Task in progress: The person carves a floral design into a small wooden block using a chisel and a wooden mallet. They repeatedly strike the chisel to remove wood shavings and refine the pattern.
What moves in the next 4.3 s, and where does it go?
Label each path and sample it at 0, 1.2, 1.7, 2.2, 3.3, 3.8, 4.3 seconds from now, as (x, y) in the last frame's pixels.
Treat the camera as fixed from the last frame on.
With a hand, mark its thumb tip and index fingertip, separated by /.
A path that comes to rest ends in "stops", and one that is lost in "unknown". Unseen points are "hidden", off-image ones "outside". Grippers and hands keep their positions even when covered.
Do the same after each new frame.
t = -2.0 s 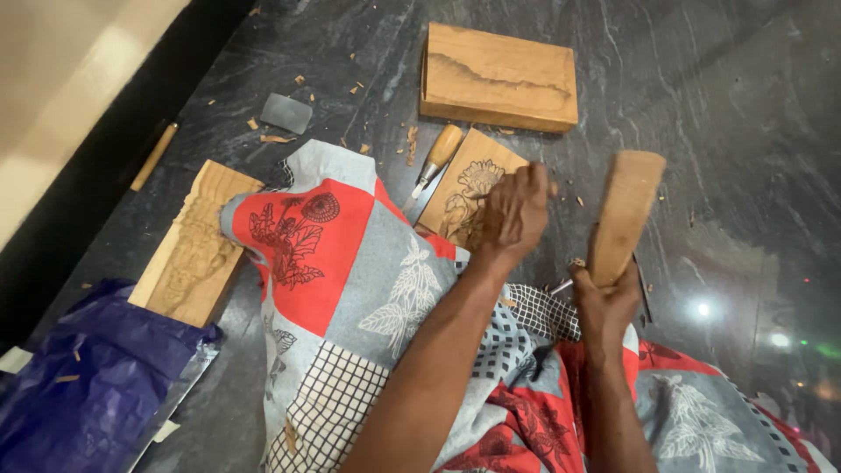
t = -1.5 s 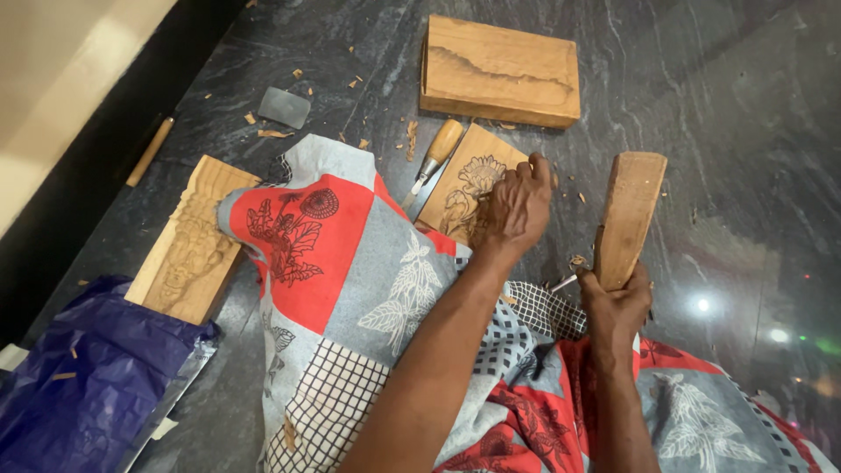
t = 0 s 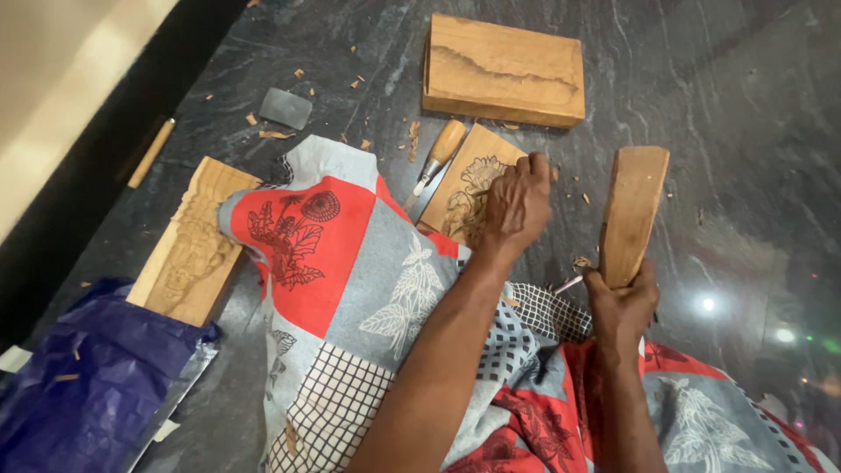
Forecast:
wooden mallet: (632, 217) (605, 174) (613, 193) (564, 263) stops
chisel with dark wooden handle: (552, 175) (540, 164) (536, 168) (457, 121) (459, 152) (456, 161) (454, 171)
left hand: (538, 181)/(536, 165) (526, 178)/(527, 166) (531, 163)/(527, 152) (465, 102)/(464, 106) (467, 148)/(465, 141) (466, 169)/(459, 161) (463, 179)/(459, 178)
right hand: (592, 266)/(614, 259) (580, 234)/(601, 215) (580, 254)/(606, 233) (540, 301)/(547, 303) stops

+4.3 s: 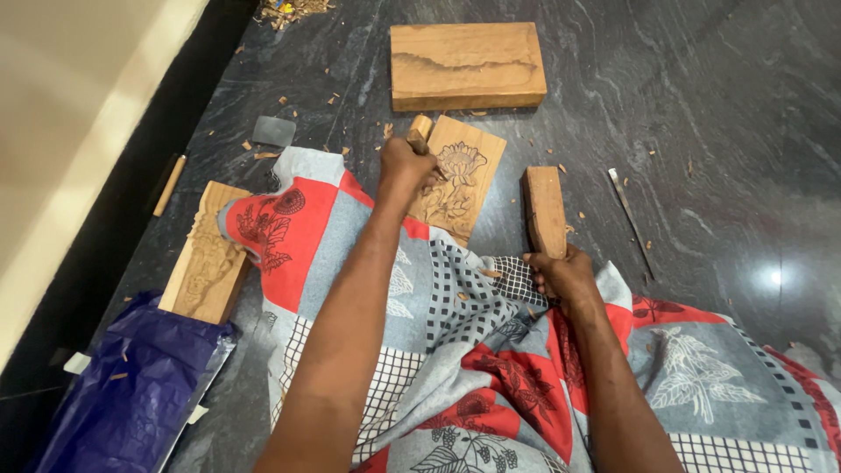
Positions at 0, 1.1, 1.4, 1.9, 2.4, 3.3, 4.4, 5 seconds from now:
wooden mallet: (545, 215) (539, 202) (487, 83) (549, 171) (558, 176) (570, 118) (559, 172) (461, 125)
right hand: (527, 257)/(536, 256) (532, 250)/(550, 235) (512, 174)/(544, 133) (543, 236)/(573, 222) (548, 239)/(577, 228) (552, 198)/(596, 171) (555, 236)/(582, 221) (507, 185)/(526, 159)

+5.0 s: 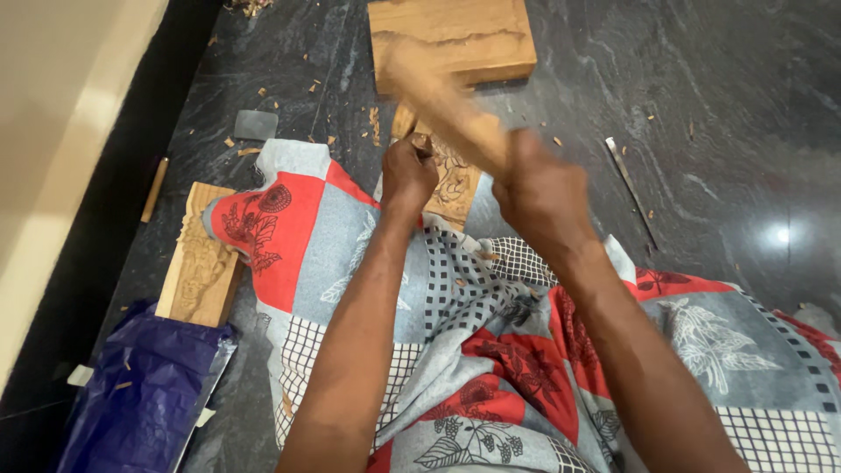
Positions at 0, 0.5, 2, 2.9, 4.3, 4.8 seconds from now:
wooden mallet: (447, 108) (549, 199) (545, 209) (526, 101) (534, 84) (458, 62)
right hand: (501, 169)/(519, 140) (546, 258)/(568, 238) (539, 262)/(553, 249) (534, 182)/(566, 159) (540, 160)/(572, 135) (515, 110)/(521, 81)

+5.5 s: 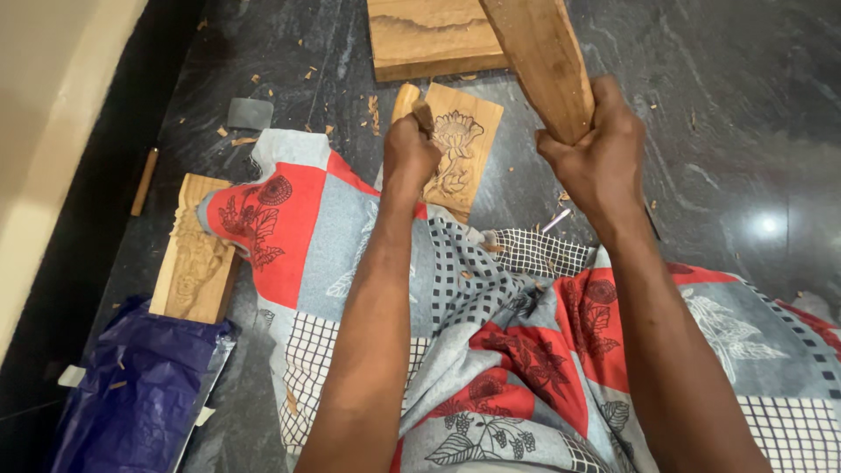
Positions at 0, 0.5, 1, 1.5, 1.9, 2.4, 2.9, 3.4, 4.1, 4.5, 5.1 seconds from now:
wooden mallet: (539, 55) (468, 100) (563, 55) (466, 98) (552, 105) (566, 190) (564, 188) stops
chisel with dark wooden handle: (426, 124) (439, 126) (427, 121) (440, 125) (422, 105) (407, 117) (423, 124) (427, 103) (423, 96) (422, 101) (429, 122)
left hand: (436, 139)/(428, 129) (439, 143)/(444, 126) (442, 142)/(429, 130) (439, 140)/(441, 125) (440, 112)/(439, 105) (418, 120)/(413, 111) (428, 134)/(432, 124) (431, 98)/(429, 92) (426, 87)/(422, 81) (424, 90)/(425, 87) (426, 110)/(418, 105)
right hand: (545, 131)/(575, 99) (526, 135)/(540, 95) (556, 137)/(586, 105) (530, 133)/(543, 104) (551, 185)/(579, 151) (545, 235)/(550, 238) (542, 234)/(547, 234) stops

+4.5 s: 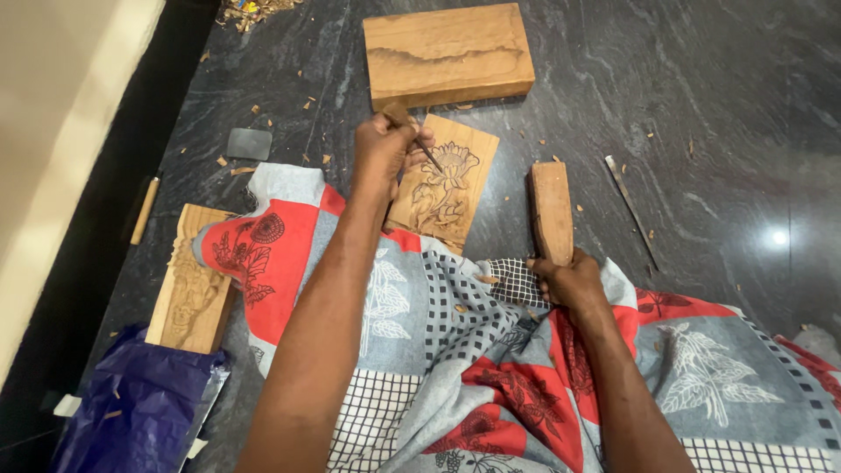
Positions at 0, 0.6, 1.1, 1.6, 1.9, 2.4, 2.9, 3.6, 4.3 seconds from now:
chisel with dark wooden handle: (414, 135) (421, 155) (404, 129) (413, 126) (426, 131) (434, 133) (446, 134) (448, 129) (454, 132)
left hand: (415, 124)/(416, 122) (418, 143)/(410, 139) (412, 127)/(403, 126) (427, 121)/(416, 113) (437, 137)/(423, 128) (442, 152)/(436, 138) (447, 157)/(448, 151) (448, 155)/(453, 144) (445, 157)/(457, 149)

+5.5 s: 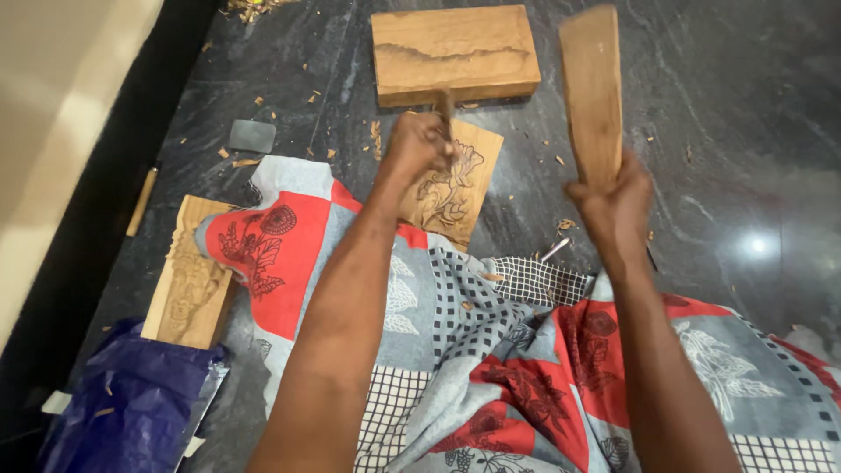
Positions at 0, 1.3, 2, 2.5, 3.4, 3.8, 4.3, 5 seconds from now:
wooden mallet: (593, 99) (577, 175) (600, 83) (574, 31) (586, 157) (577, 162) (566, 166) (561, 167)
right hand: (570, 183)/(595, 151) (556, 241)/(576, 216) (573, 173)/(609, 137) (559, 76)/(584, 26) (564, 223)/(587, 198) (560, 228)/(580, 207) (555, 236)/(574, 216) (548, 234)/(571, 214)

